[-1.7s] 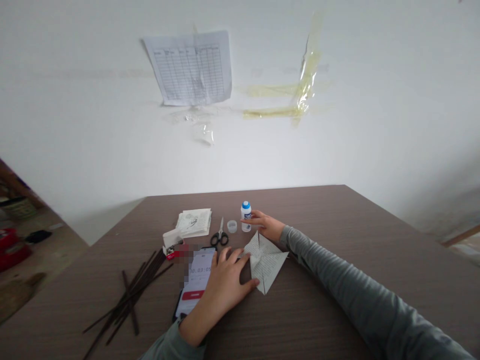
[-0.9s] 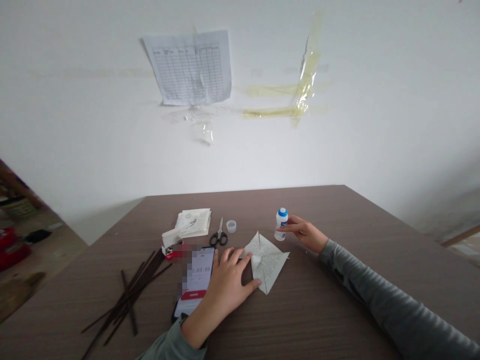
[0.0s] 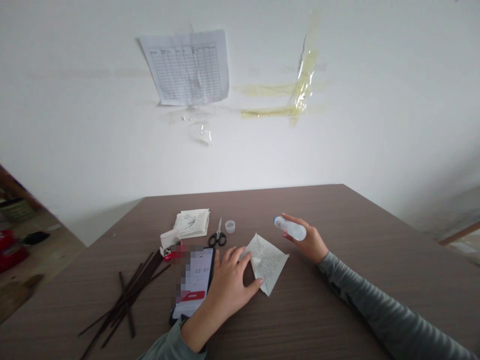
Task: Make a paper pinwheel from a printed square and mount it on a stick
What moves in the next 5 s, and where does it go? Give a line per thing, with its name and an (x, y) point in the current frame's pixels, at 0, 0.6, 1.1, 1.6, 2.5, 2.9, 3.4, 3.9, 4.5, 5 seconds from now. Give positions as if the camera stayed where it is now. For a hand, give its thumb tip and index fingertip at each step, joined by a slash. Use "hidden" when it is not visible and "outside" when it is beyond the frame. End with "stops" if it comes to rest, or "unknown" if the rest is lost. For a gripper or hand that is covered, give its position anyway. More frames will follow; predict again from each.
white glue bottle with blue top: (290, 229) (275, 239) (268, 243) (267, 244) (277, 236) (278, 235) (278, 225) (280, 227) (278, 228) (262, 218)
right hand: (280, 233)/(278, 218) (264, 245)/(267, 242) (259, 253)/(266, 253) (259, 254)/(265, 255) (262, 245)/(263, 236) (277, 236)/(266, 224) (282, 231)/(268, 226) (278, 230)/(290, 228) (276, 232)/(278, 226) (258, 225)/(261, 217)

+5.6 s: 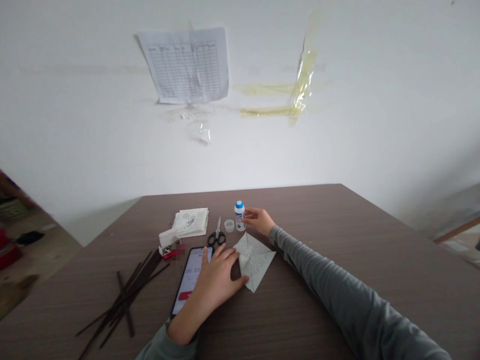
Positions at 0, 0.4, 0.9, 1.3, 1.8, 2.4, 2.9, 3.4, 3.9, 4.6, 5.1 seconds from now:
left hand: (245, 279)/(246, 258) (244, 279)/(245, 258) (250, 277)/(250, 255) (250, 275)/(252, 252) (248, 274)/(252, 258) (252, 280)/(253, 260) (253, 277)/(254, 263) (252, 278)/(253, 256) stops
right hand: (234, 222)/(238, 214) (240, 223)/(243, 215) (262, 255)/(258, 251) (262, 279)/(257, 270) (261, 276)/(254, 267) (267, 269)/(252, 265) (262, 259)/(255, 261) (261, 259)/(258, 260) stops

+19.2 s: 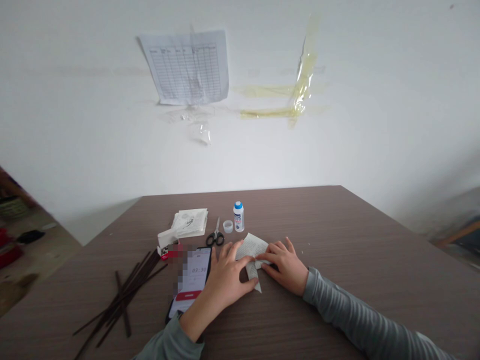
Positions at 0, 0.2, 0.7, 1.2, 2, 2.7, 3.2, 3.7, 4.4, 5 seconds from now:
left hand: (253, 281)/(254, 262) (253, 281)/(255, 261) (252, 282)/(253, 258) (253, 282)/(255, 261) (253, 282)/(254, 259) (244, 275)/(249, 250) (237, 270)/(249, 250) (242, 264)/(252, 253) (244, 269)/(243, 254) (244, 273)/(242, 256)
right hand: (260, 265)/(251, 263) (259, 265)/(251, 262) (260, 265)/(252, 262) (260, 265)/(252, 263) (261, 266)/(253, 262) (263, 262)/(259, 256) (270, 262)/(255, 258) (266, 263)/(257, 259) (266, 265)/(256, 256) (265, 242)/(255, 233)

